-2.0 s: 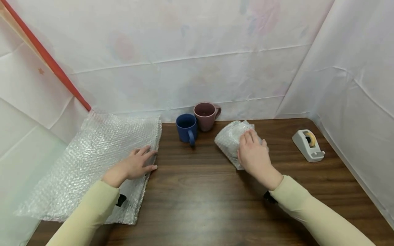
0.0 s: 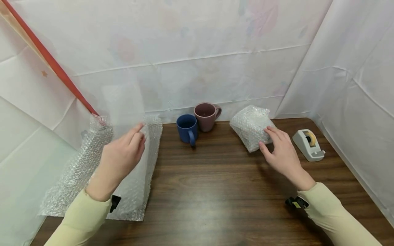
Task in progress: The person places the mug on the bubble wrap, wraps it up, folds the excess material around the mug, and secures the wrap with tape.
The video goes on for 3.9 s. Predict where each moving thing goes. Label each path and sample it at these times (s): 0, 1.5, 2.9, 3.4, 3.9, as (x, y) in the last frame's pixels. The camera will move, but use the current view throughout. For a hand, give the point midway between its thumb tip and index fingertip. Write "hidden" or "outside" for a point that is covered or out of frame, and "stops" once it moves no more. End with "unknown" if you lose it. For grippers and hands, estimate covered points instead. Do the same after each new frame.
bubble wrap sheet: (98, 150) (218, 190) stops
left hand: (135, 138) (177, 192) stops
right hand: (258, 136) (265, 173) (191, 138) (183, 136) (188, 134)

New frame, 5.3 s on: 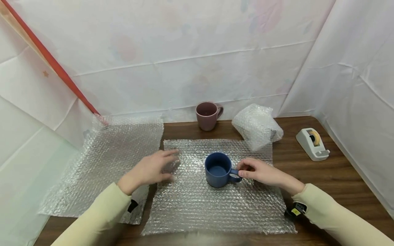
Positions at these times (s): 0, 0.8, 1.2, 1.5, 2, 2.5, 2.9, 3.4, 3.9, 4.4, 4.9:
bubble wrap sheet: (219, 189) (219, 190) (220, 191) (221, 192) (222, 193) (222, 192) (223, 193) (212, 192) (209, 188) stops
left hand: (171, 168) (166, 149) (187, 156) (199, 162) (208, 169) (206, 173) (206, 174) (206, 174) (207, 169) (210, 174) (210, 175)
right hand: (232, 173) (232, 172) (232, 172) (232, 172) (232, 171) (239, 174) (267, 190) (251, 176) (233, 165) (231, 162) (258, 149)

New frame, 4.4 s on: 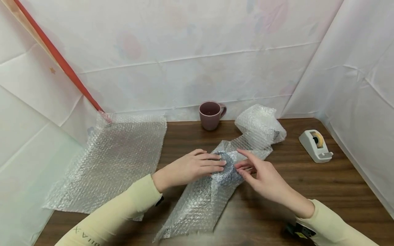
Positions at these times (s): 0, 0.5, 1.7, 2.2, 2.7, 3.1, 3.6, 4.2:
bubble wrap sheet: (212, 187) (213, 186) (209, 188) (210, 188) (209, 188) (210, 186) (209, 185) (215, 175)
left hand: (213, 173) (213, 174) (212, 173) (209, 174) (204, 174) (185, 210) (172, 197) (193, 162)
right hand: (234, 161) (260, 149) (225, 162) (222, 167) (218, 175) stops

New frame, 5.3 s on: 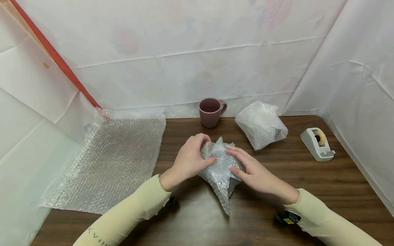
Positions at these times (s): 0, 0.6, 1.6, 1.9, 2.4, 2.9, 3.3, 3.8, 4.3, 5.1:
piece of clear tape: hidden hidden hidden hidden hidden (328, 148) (339, 152) (334, 163) (285, 163) (232, 156)
left hand: (209, 152) (220, 170) (220, 177) (220, 176) unknown
right hand: (223, 160) (228, 152) (320, 146) (322, 148) (321, 147) (325, 148) (343, 154) (333, 168) (284, 165) (231, 156)

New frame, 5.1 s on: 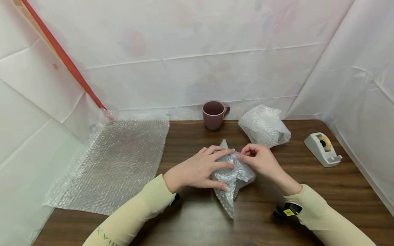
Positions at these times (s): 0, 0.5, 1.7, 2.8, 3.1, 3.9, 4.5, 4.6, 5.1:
blue mug: (230, 171) (229, 171) (229, 171) (228, 171) (227, 170) (220, 170) (228, 151) (229, 147) (231, 139)
bubble wrap sheet: (231, 176) (231, 177) (230, 176) (228, 177) (226, 176) (217, 170) (225, 151) (226, 148) (229, 139)
bubble wrap sheet: (114, 163) (114, 163) (114, 163) (114, 163) (114, 163) (114, 163) (115, 162) (116, 162) (127, 165)
left hand: (226, 180) (226, 180) (224, 180) (225, 179) (218, 168) (169, 150) (155, 157) (156, 157) (160, 160)
right hand: (235, 158) (237, 162) (230, 166) (231, 168) (228, 169) (220, 175) (230, 154) (230, 150) (233, 140)

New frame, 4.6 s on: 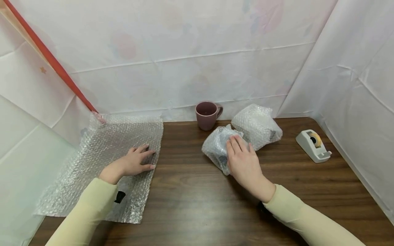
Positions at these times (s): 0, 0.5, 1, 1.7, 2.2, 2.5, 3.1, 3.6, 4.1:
blue mug: (222, 147) (224, 139) (225, 138) (229, 138) stops
bubble wrap sheet: (219, 148) (222, 139) (222, 139) (228, 140) stops
bubble wrap sheet: (108, 165) (120, 168) (130, 170) (160, 180) (179, 192) (192, 200) (217, 203) (222, 205) (222, 206)
left hand: (149, 159) (154, 162) (144, 161) (155, 170) (164, 185) (171, 193) (174, 188) (175, 191) (175, 196)
right hand: (224, 150) (226, 140) (225, 140) (223, 179) (218, 199) (235, 202) (259, 190) (260, 180) (248, 167)

